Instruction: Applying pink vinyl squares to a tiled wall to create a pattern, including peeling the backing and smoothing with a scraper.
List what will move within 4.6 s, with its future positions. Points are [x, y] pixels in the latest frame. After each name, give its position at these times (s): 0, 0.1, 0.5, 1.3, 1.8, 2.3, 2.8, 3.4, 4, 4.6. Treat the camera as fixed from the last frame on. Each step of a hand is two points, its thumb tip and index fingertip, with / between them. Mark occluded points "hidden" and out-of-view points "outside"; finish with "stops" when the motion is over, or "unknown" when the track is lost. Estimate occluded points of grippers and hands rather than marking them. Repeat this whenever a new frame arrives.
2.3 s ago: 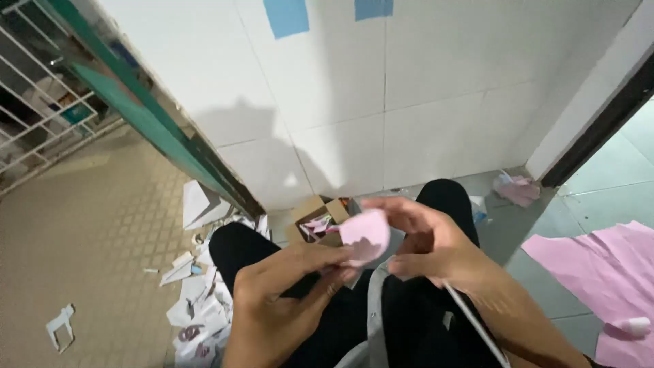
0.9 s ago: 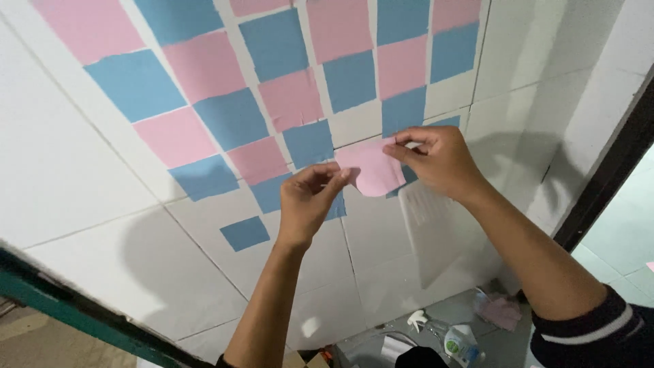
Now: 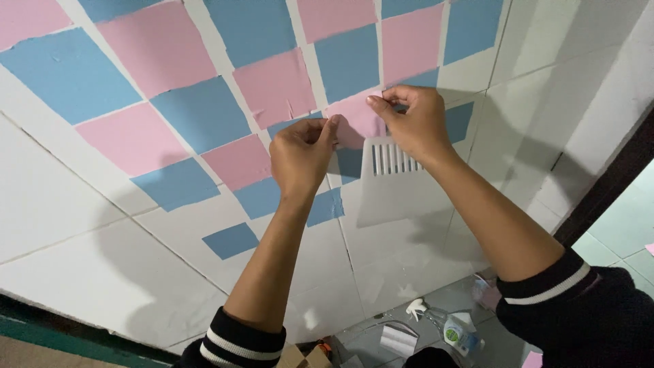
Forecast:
white slotted plastic scraper: [401, 182] [399, 181] [398, 179] [398, 179] [400, 182] [397, 178] [393, 174] [395, 170] [388, 168] [391, 166]
left hand: [336, 121]/[331, 126] [334, 119]/[331, 125] [335, 120]/[330, 123] [332, 121]/[331, 125] [334, 124]/[332, 124] [335, 120]/[330, 124] [332, 117]/[338, 134] [334, 106]/[336, 133] [339, 100]/[338, 133] [335, 104]/[336, 135]
right hand: [370, 98]/[376, 101] [370, 99]/[377, 100] [373, 93]/[380, 94] [372, 93]/[379, 95] [374, 95]/[381, 99] [373, 95]/[376, 99] [367, 94]/[375, 101] [360, 96]/[377, 97] [345, 97]/[370, 110] [355, 91]/[383, 96]

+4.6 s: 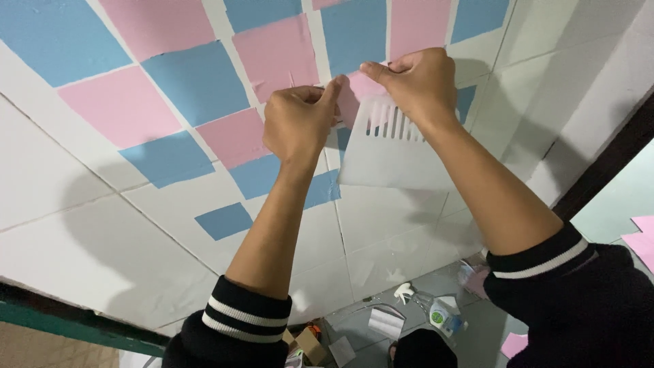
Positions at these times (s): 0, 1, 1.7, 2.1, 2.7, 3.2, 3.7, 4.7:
white slotted plastic scraper: [392, 146] [407, 141] [402, 144] [415, 161] [406, 157] [404, 158] [400, 153] [393, 149]
left hand: [339, 77]/[339, 110] [332, 82]/[340, 112] [334, 88]/[339, 113] [341, 96]/[338, 100] [338, 96]/[336, 97] [337, 87]/[336, 98] [337, 86]/[337, 98] [355, 152]/[334, 158]
right hand: [360, 65]/[388, 72] [380, 61]/[419, 84] [380, 59]/[402, 95] [379, 78]/[391, 80] [376, 74]/[389, 73] [374, 71]/[385, 77] [373, 69]/[382, 75] [368, 67]/[393, 72]

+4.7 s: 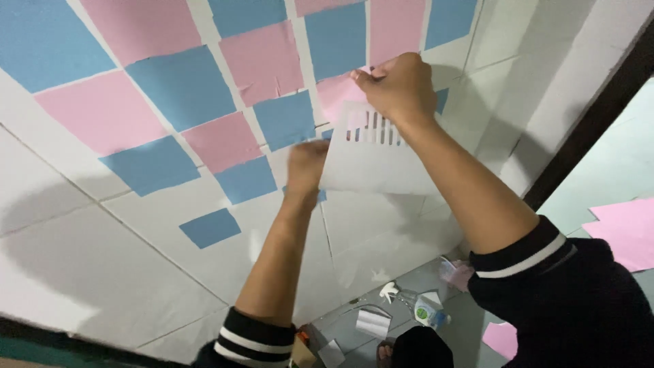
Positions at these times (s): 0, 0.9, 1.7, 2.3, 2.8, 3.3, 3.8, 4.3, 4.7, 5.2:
white slotted plastic scraper: [376, 149] [399, 144] [419, 186] hidden hidden [367, 117] [353, 111] [359, 110] [354, 110] [348, 111]
left hand: [340, 153]/[320, 160] [355, 117]/[355, 143] [350, 123]/[356, 124] [352, 128]/[359, 132] [353, 126]/[359, 131] [353, 129]/[355, 130] [354, 131]/[351, 125] [361, 133]/[352, 125] [359, 133]/[351, 127] [357, 138]/[351, 131]
right hand: [350, 72]/[372, 77] [355, 70]/[402, 92] [377, 123]/[376, 131] unknown

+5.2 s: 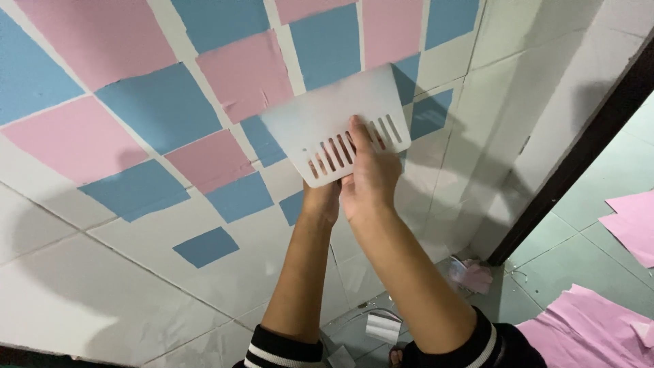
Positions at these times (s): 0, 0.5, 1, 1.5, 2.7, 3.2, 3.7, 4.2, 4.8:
pink vinyl square: [335, 96] [336, 94] [338, 94] [337, 93] [338, 94] [337, 91] [338, 93] [326, 98] [322, 105]
white slotted plastic scraper: [340, 123] [348, 119] [353, 121] [353, 122] [354, 122] [354, 119] [359, 116] [379, 109] [383, 80]
left hand: [353, 147]/[347, 139] [355, 147]/[348, 137] [355, 144]/[346, 136] [355, 143]/[343, 135] [354, 147]/[347, 139] [355, 144]/[349, 139] [351, 143]/[351, 141] [352, 150]/[351, 147] [349, 149]/[353, 155]
right hand: [355, 111]/[363, 120] [364, 108]/[370, 120] [366, 111]/[371, 121] [365, 112]/[369, 123] [369, 112]/[373, 122] [367, 109]/[374, 121] [370, 105]/[386, 111] [374, 100]/[390, 100] [379, 74]/[391, 63]

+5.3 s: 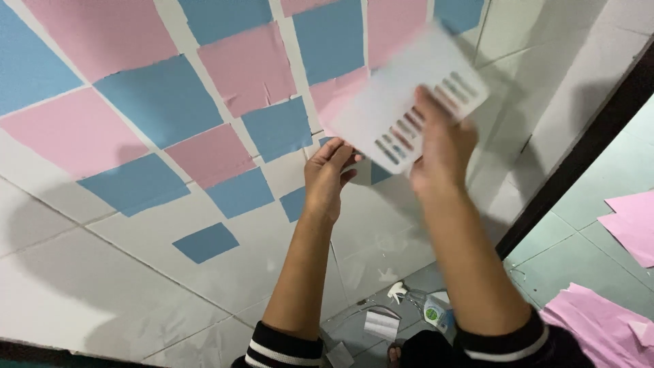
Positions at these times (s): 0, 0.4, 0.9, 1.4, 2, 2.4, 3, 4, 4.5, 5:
white slotted plastic scraper: [407, 100] [388, 129] [367, 120] [362, 120] [367, 116] [367, 122] [364, 125] stops
left hand: [351, 144]/[353, 137] [351, 145]/[352, 143] [359, 154]/[357, 152] [360, 145]/[364, 145] [355, 153]/[359, 154] [357, 148]/[360, 151] [360, 147]/[363, 149] [363, 146]/[355, 141] [365, 153]/[352, 142] [363, 154]/[349, 143]
right hand: [417, 88]/[426, 99] [406, 117]/[409, 124] [383, 110]/[385, 118] [373, 111]/[374, 118] [380, 108]/[379, 114] [378, 113]/[377, 120] [378, 115]/[376, 122] [374, 116]/[374, 123] [373, 119]/[374, 126] [374, 123]/[375, 128]

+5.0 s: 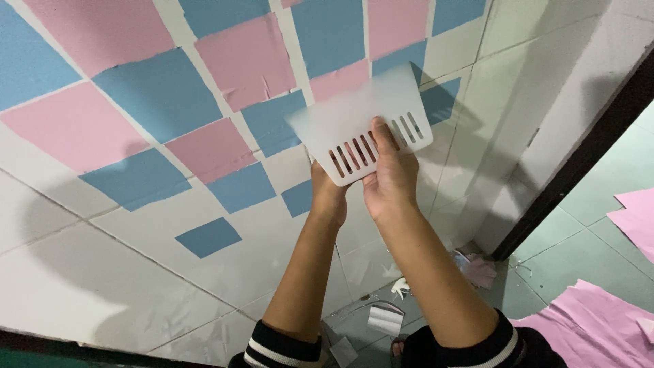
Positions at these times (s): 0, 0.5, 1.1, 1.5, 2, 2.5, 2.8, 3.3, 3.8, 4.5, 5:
white slotted plastic scraper: [362, 122] [359, 118] [357, 125] [358, 129] [359, 136] [354, 130] [357, 139] [353, 130] [355, 135] [359, 121] [353, 127]
right hand: [375, 116]/[376, 122] [373, 111]/[374, 117] [370, 118]/[370, 125] [371, 122]/[372, 128] [373, 127]/[374, 135] [366, 124]/[369, 131] [371, 131]/[372, 141] [364, 123]/[369, 132] [366, 128]/[369, 139] [371, 116]/[372, 124] [364, 120]/[369, 131]

